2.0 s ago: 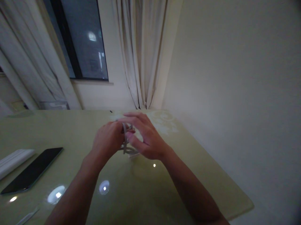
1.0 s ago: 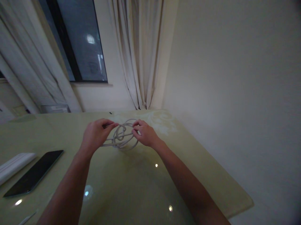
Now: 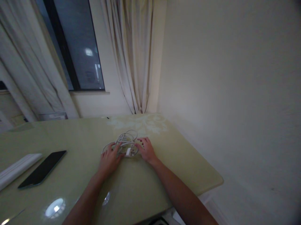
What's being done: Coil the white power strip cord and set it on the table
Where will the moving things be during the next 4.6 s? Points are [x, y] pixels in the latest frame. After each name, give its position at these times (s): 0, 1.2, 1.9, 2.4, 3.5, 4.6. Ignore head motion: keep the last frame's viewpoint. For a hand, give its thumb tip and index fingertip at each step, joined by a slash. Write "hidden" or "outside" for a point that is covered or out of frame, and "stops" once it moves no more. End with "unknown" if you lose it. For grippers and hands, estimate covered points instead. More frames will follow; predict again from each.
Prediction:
white power strip with cord: [126, 144] [102, 137] [102, 137] [102, 136] [125, 144] [131, 143]
left hand: [121, 152]/[120, 143] [142, 154]/[144, 152] [138, 155]/[141, 145] [113, 143]/[110, 140] [118, 143]/[120, 148] [127, 144]/[129, 148]
right hand: [136, 143]/[137, 139] [127, 159]/[121, 152] [126, 159]/[119, 155] [126, 154]/[127, 141] [132, 143]/[133, 133] [136, 137]/[135, 136]

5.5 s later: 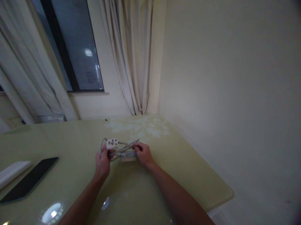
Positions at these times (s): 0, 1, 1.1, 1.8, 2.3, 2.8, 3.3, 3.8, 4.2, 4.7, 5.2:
white power strip with cord: [123, 151] [124, 154] [125, 155] [124, 157] [123, 155] [125, 157] [125, 158] [125, 159] [125, 159] [127, 161] [126, 162]
left hand: [108, 144]/[113, 149] [118, 147]/[118, 147] [119, 147]/[117, 147] [118, 146]/[115, 145] [109, 143]/[104, 144] [123, 153]/[125, 153] [124, 154]/[125, 153] [125, 155]/[124, 154] [123, 157]/[125, 154] [127, 156]/[128, 154] unknown
right hand: [134, 146]/[132, 147] [133, 148]/[129, 148] [132, 149]/[130, 150] [132, 152]/[128, 147] [148, 134]/[147, 134] [149, 133]/[148, 134] [131, 147]/[134, 149] [138, 143]/[140, 138] [140, 143]/[142, 131] [134, 149]/[135, 143] [131, 155]/[129, 145]

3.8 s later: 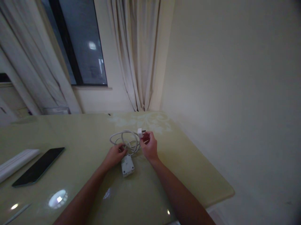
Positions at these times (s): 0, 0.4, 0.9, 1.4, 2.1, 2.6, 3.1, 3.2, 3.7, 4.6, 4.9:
white power strip with cord: [128, 153] [128, 152] [130, 154] [129, 156] [126, 155] [130, 157] [130, 158] [131, 161] [130, 155] [129, 154] [130, 152]
right hand: [140, 138]/[143, 134] [143, 138]/[146, 126] [136, 144]/[138, 138] [133, 149]/[132, 140] [133, 146]/[135, 138] [133, 147]/[131, 145] [132, 146]/[135, 138] [132, 147]/[136, 137] [134, 149]/[139, 133] [135, 142]/[138, 129] [136, 141]/[139, 130]

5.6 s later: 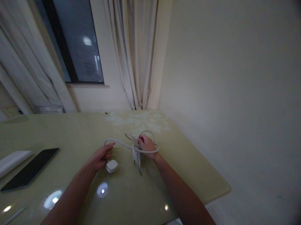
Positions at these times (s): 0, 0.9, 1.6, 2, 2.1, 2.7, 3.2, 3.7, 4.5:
white power strip with cord: [136, 152] [129, 151] [126, 143] [126, 145] [126, 146] [135, 148] [132, 146] [125, 144] [128, 142]
left hand: [116, 142]/[113, 144] [104, 140]/[102, 142] [107, 134]/[110, 136] [111, 139]/[113, 135] [109, 140]/[112, 135] [132, 162]/[132, 140] [129, 153]/[130, 151] [107, 136]/[112, 140] [113, 147]/[119, 139]
right hand: [138, 139]/[138, 142] [135, 144]/[132, 146] [140, 137]/[137, 132] [139, 139]/[138, 132] [140, 138]/[139, 130] [131, 150]/[129, 147] [127, 152]/[127, 149] [148, 130]/[143, 134] [149, 130]/[144, 128]

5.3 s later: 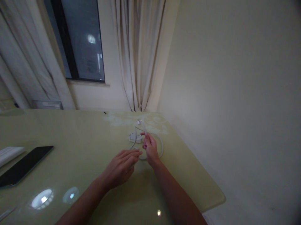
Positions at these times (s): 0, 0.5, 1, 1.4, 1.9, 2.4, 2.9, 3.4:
white power strip with cord: [136, 139] [134, 137] [134, 135] [136, 132] [128, 122] [126, 114] [129, 116] [120, 122]
left hand: [134, 165]/[142, 163] [104, 141]/[103, 142] unknown
right hand: [146, 134]/[141, 135] [149, 133]/[143, 134] [155, 107]/[148, 108] [152, 104]/[144, 107] [153, 104]/[147, 105] [130, 113]/[128, 112] [131, 115]/[125, 118] [129, 115]/[127, 113]

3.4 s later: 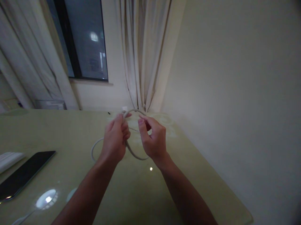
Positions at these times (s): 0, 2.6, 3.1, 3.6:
white power strip with cord: [129, 128] [101, 137] [96, 142] [93, 133]
right hand: [140, 120]/[137, 117] [181, 123]/[183, 124] [162, 133]/[164, 131] [134, 134]/[124, 144]

